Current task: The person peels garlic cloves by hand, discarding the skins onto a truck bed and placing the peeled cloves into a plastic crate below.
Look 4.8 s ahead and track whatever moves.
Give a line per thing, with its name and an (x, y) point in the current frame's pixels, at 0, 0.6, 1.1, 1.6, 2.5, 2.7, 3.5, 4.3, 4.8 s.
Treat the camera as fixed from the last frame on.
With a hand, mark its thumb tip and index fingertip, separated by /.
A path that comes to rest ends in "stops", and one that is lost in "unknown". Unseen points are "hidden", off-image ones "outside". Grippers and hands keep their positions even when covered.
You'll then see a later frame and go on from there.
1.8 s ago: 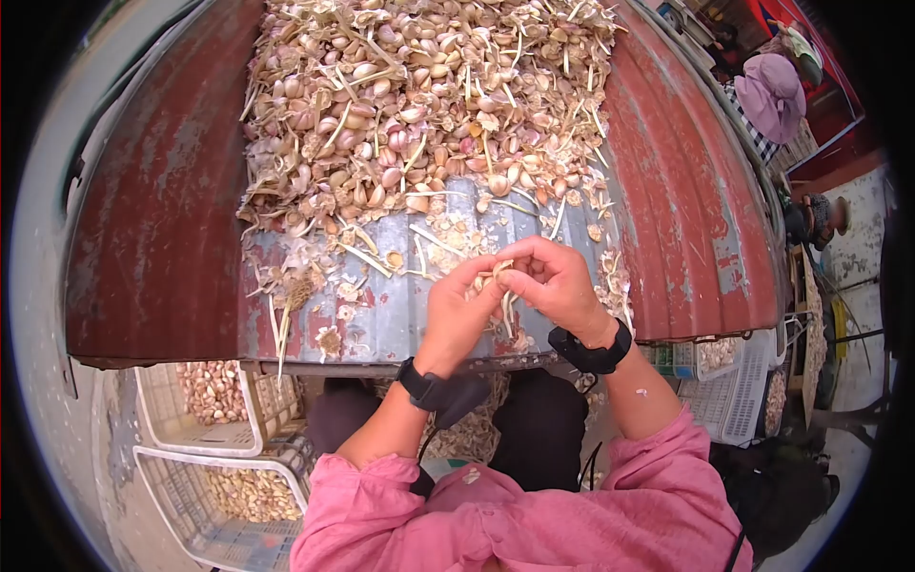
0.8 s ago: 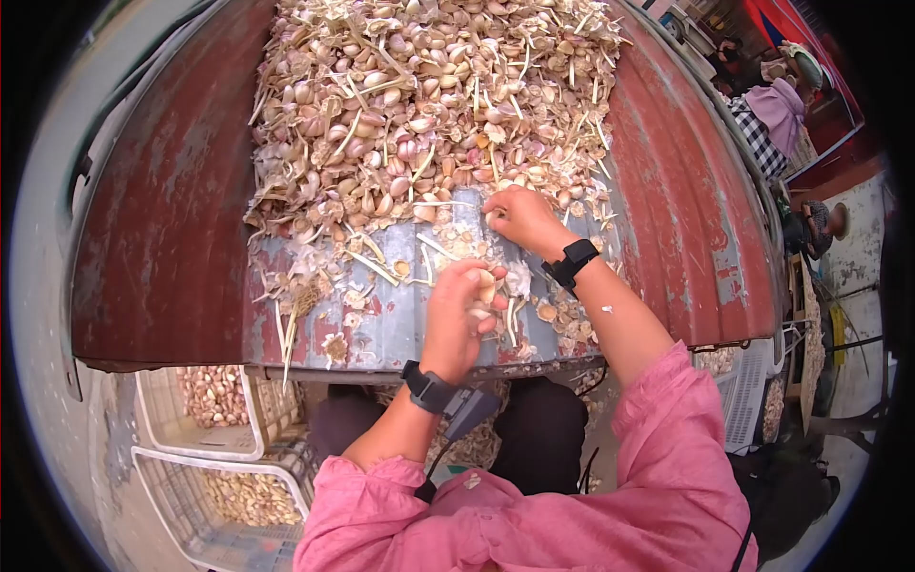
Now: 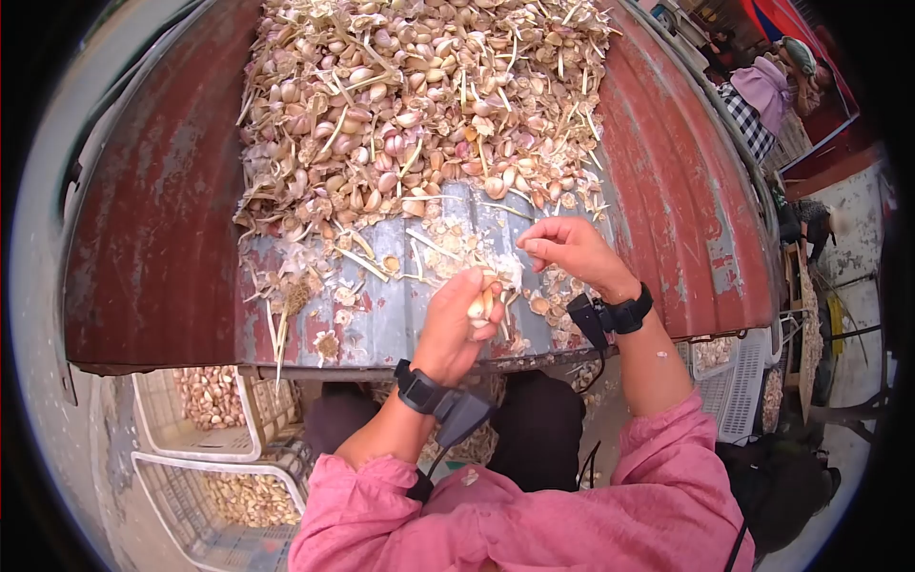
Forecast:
handful of peeled garlic cloves: (482, 305) (398, 365) hidden hidden hidden hidden hidden hidden hidden
plump white garlic clove: hidden (509, 252) (476, 335) (533, 309) (505, 300) (503, 292) hidden (466, 282) (466, 290)
left hand: (475, 273)/(490, 275) (377, 342)/(388, 341) (249, 394)/(263, 376) (515, 306)/(520, 303) (513, 307)/(506, 284) (500, 299)/(500, 277) (458, 261)/(468, 257) stops
right hand: (529, 253)/(521, 250) (502, 252)/(500, 238) (476, 350)/(473, 317) (536, 321)/(527, 297) (516, 285)/(524, 300) (530, 274)/(522, 296) (507, 189)/(505, 175) (512, 195)/(509, 182) (485, 269)/(478, 251)

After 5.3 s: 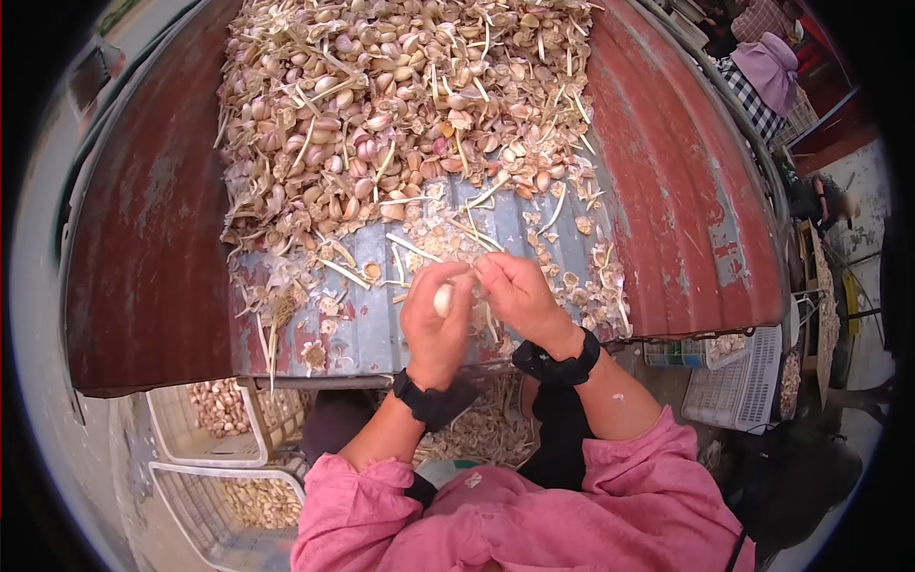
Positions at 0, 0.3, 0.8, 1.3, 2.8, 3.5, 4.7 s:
plump white garlic clove: (443, 299) (438, 306) hidden hidden hidden hidden (447, 413)
tan garlic clove: (475, 272) (476, 282) (432, 267) (450, 273) (454, 285) (456, 286) (492, 455)
slim pale garlic clove: hidden hidden (524, 191) (593, 537) hidden hidden hidden
long white garlic clove: hidden hidden hidden hidden hidden (456, 254) (504, 418)
left hand: (462, 279)/(456, 267) (462, 286)/(458, 272) (411, 258)/(420, 255) (435, 264)/(438, 261) (436, 263)/(446, 267) (442, 262)/(454, 258) (476, 433)/(503, 398)
right hand: (480, 263)/(480, 289) (491, 268)/(486, 298) (529, 197)/(528, 187) (612, 512)/(595, 516) (503, 231)/(502, 229) (465, 256)/(452, 246) (575, 202)/(544, 249)

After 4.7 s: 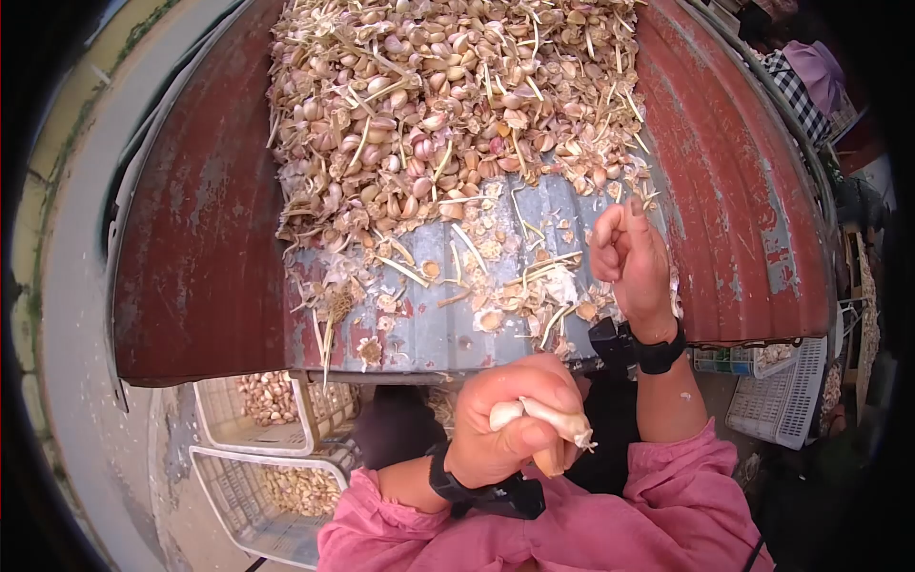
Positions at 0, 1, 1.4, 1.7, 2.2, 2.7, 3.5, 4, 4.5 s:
tan garlic clove: (546, 458) (283, 492) hidden hidden hidden hidden hidden hidden hidden
long white garlic clove: (560, 422) (259, 467) hidden hidden hidden hidden hidden hidden hidden
small beige garlic clove: hidden hidden hidden hidden (606, 171) (542, 255) (542, 298) (508, 284) hidden
left hand: (533, 436)/(561, 402) (250, 478)/(262, 471) (190, 401)/(210, 400) (329, 368)/(343, 347) (496, 275)/(512, 273) (524, 268)/(537, 259) (526, 276)/(543, 301) (494, 261)/(518, 261) (503, 265)/(518, 263)
right hand: (634, 205)/(604, 252) (532, 314)/(535, 289) (592, 206)/(592, 206) (571, 220)/(573, 210) (603, 177)/(606, 164) (545, 267)/(537, 250) (555, 299)/(556, 297) (594, 249)/(584, 239) (594, 208)/(593, 201)

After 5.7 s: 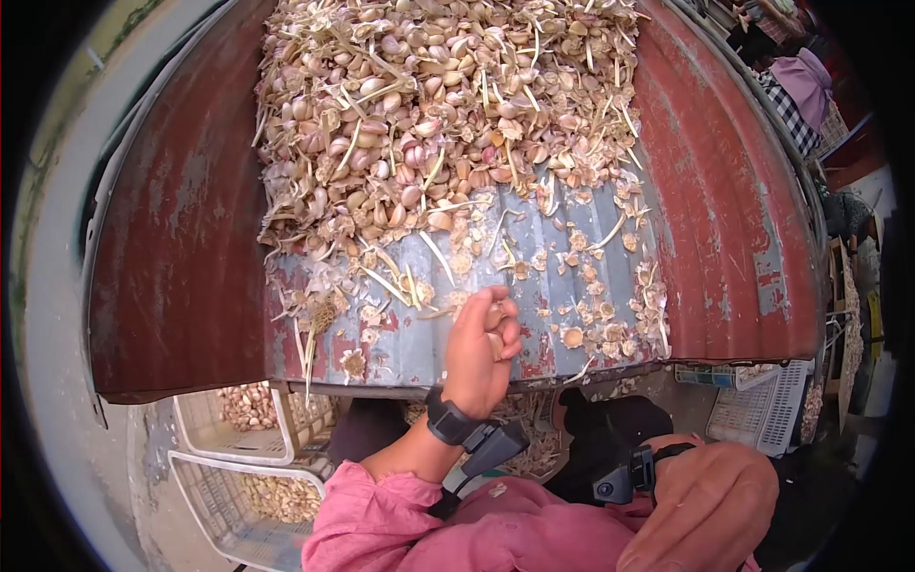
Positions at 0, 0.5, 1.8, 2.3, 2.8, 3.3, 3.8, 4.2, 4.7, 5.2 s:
small beige garlic clove: (495, 343) (516, 343) hidden (487, 319) (485, 320) (490, 326) (492, 323) (501, 326) (512, 331) (491, 320)
cream garlic clove: hidden hidden (530, 295) (486, 299) (483, 299) (491, 308) (492, 307) (503, 306) (514, 309) (489, 301)
whitish garlic clove: hidden hidden hidden hidden hidden (556, 173) (575, 264) hidden hidden hidden
left hand: (485, 294)/(504, 291) (512, 295)/(531, 296) (537, 298)/(547, 291) (487, 271)/(492, 257) (473, 271)/(490, 257) (483, 278)/(497, 272) (488, 277)/(498, 274) (500, 278)/(511, 275) (508, 277)/(528, 274) (481, 269)/(495, 271)
right hand: outside/(674, 570) outside (550, 285)/(556, 286) (602, 247)/(613, 224) (548, 255)/(552, 247) (562, 182)/(562, 172) (591, 273)/(573, 259) outside (701, 542)/(686, 551) (527, 187)/(523, 176)

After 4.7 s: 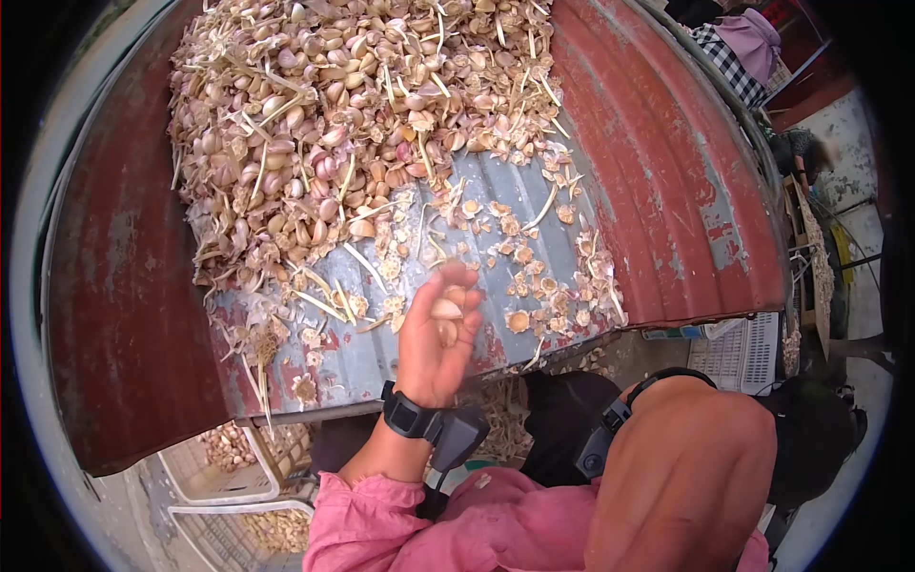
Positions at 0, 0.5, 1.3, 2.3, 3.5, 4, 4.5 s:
small beige garlic clove: (448, 332) (424, 324) (429, 328) (426, 314) (456, 371) hidden hidden
cream garlic clove: (446, 309) (418, 305) (423, 308) hidden hidden hidden hidden
pinkish garlic clove: hidden hidden hidden (440, 186) (517, 222) (483, 278) (465, 301)
left hand: (433, 277)/(455, 270) (404, 274)/(419, 273) (408, 279)/(427, 271) (411, 276)/(423, 273) (438, 322)/(457, 323) (174, 489)/(201, 467) (460, 317)/(456, 296)
right hand: (662, 555)/(641, 571) (445, 177)/(440, 167) (487, 231)/(487, 228) (443, 192)/(443, 176) (532, 213)/(515, 200) (491, 269)/(471, 255) (478, 307)/(467, 282)

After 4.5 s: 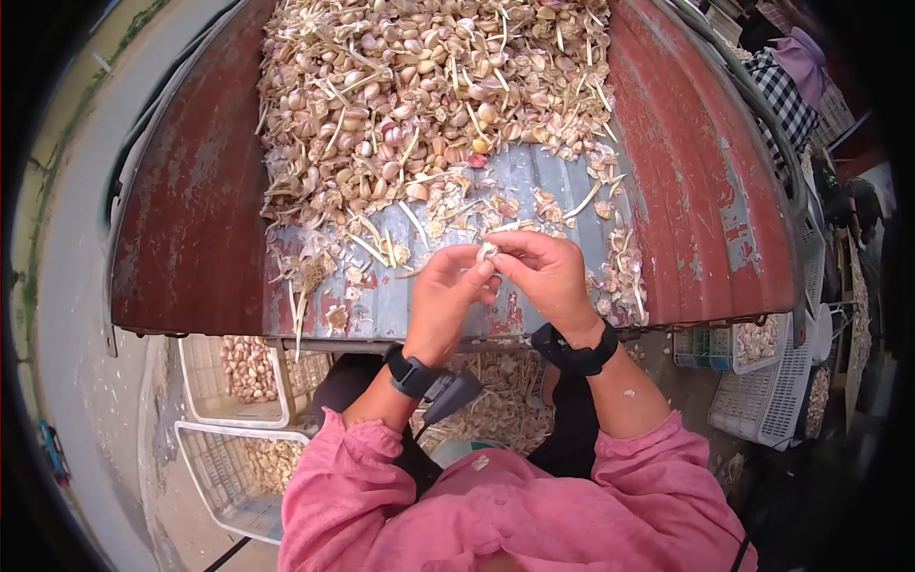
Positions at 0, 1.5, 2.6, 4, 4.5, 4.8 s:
yellowish garlic clove: (480, 144) (480, 144) (651, 398) hidden hidden hidden
small pale garlic clove: hidden hidden hidden (512, 215) (508, 261) (469, 248)
left hand: (481, 265)/(482, 251) (450, 245)/(466, 239) (460, 237)/(474, 229) (468, 229)/(484, 228) (502, 251)/(512, 259) (463, 227)/(480, 225)
right hand: (497, 260)/(491, 237) (500, 160)/(503, 150) (656, 399)/(659, 396) (518, 220)/(525, 206) (531, 264)/(523, 249) (564, 195)/(562, 183)

